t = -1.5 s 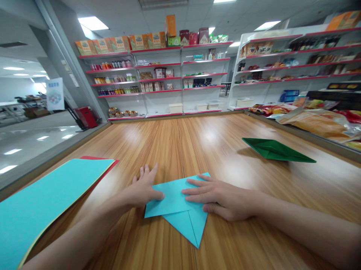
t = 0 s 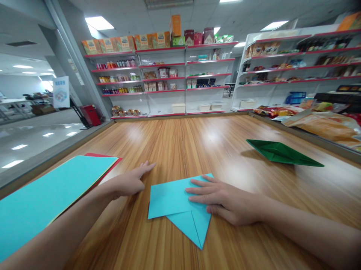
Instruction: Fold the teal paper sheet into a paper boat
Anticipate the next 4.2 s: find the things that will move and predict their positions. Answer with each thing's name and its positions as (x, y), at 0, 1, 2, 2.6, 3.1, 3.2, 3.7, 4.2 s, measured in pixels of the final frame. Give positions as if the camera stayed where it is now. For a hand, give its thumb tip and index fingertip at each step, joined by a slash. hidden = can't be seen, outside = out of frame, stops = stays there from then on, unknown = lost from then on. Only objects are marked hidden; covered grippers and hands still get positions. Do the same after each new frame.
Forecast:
folded teal paper sheet: (186, 205) (196, 215) (200, 220) (189, 198) (173, 178) (172, 173) (184, 167) (194, 165)
left hand: (144, 185)/(154, 163) (191, 199)/(188, 200) (194, 213)/(195, 214) (178, 186)/(179, 195) (161, 170)/(163, 180) (163, 168)/(164, 176) (165, 166)/(160, 171) (167, 167)/(163, 172)
right hand: (209, 211)/(189, 200) (198, 190)/(199, 196) (201, 205)/(199, 206) (203, 183)/(204, 188) (213, 168)/(211, 171) (215, 165)/(205, 155) (212, 165)/(209, 173) (208, 172)/(211, 176)

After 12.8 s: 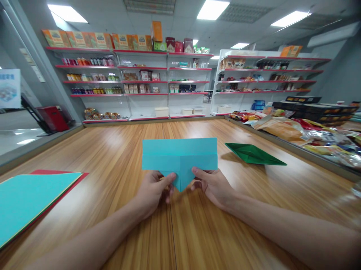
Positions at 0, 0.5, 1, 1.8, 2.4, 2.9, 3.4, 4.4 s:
folded teal paper sheet: (180, 160) (182, 154) (172, 165) (183, 199) (181, 184) (166, 178) (163, 181) (152, 204)
left hand: (177, 173)/(172, 180) (159, 164)/(160, 175) unknown
right hand: (194, 167)/(189, 165) (198, 161)/(196, 160) (183, 196)/(177, 182) (196, 183)/(184, 186) (193, 191)/(182, 188) (188, 188)/(180, 189) (186, 188)/(181, 190) (183, 202)/(181, 204)

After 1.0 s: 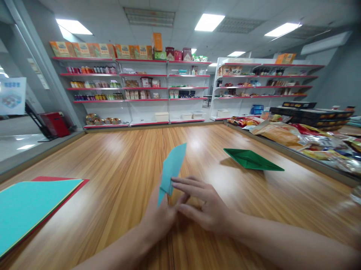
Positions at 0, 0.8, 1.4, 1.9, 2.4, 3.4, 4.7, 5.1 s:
folded teal paper sheet: (171, 172) (182, 205) (180, 190) (165, 185) (162, 188) (152, 211) (159, 183) (169, 168)
right hand: (182, 203)/(176, 189) (194, 190)/(183, 192) (192, 198)/(181, 195) (187, 194)/(179, 196) (185, 195)/(180, 196) (182, 209)/(180, 211) (188, 180)/(186, 184) (187, 181)/(180, 180)

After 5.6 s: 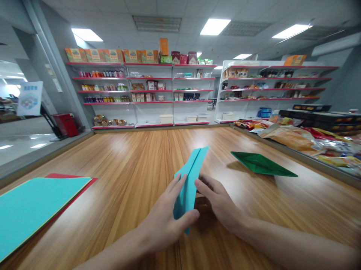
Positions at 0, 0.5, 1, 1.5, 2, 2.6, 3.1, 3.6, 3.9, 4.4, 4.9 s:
folded teal paper sheet: (188, 184) (189, 192) (190, 193) (187, 182) (190, 192) (189, 207) (181, 212) (184, 213) (185, 209) (182, 194) (177, 190)
left hand: (195, 211)/(188, 176) (190, 209)/(184, 174) (188, 214)/(190, 177) (180, 201)/(189, 173) (190, 211)/(191, 177) (174, 207)/(190, 192) (172, 203)/(182, 187) (182, 209)/(184, 200) (173, 185)/(170, 174) (169, 218)/(190, 204) (176, 210)/(182, 209)
right hand: (195, 183)/(186, 178) (191, 196)/(185, 194) (195, 192)/(190, 181) (195, 192)/(190, 174) (197, 190)/(192, 177) (196, 187)/(186, 185) (204, 175)/(198, 192) (198, 195)/(191, 178) (196, 202)/(181, 197) (199, 197)/(188, 197) (192, 202)/(185, 206)

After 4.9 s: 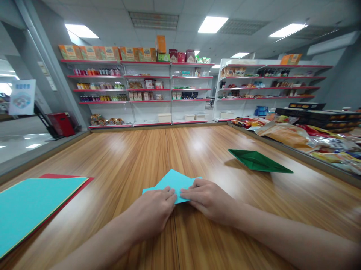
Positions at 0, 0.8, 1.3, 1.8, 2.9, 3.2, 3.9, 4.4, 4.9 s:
folded teal paper sheet: (174, 188) (164, 211) (165, 212) (163, 214) (163, 217) (164, 220) (167, 218) stops
left hand: (173, 208)/(180, 207) (173, 209)/(175, 199) (168, 215)/(155, 221) (160, 231)/(155, 227) (159, 221)/(152, 221) (169, 219)/(171, 215) (177, 209)/(163, 216) (178, 209)/(162, 217) (181, 206)/(172, 217)
right hand: (189, 199)/(183, 203) (184, 214)/(181, 212) (184, 206)/(187, 210) (184, 204)/(189, 208) (185, 196)/(188, 203) (184, 197)/(189, 204) (188, 188)/(190, 192) (190, 181)/(195, 191) (192, 177)/(194, 189)

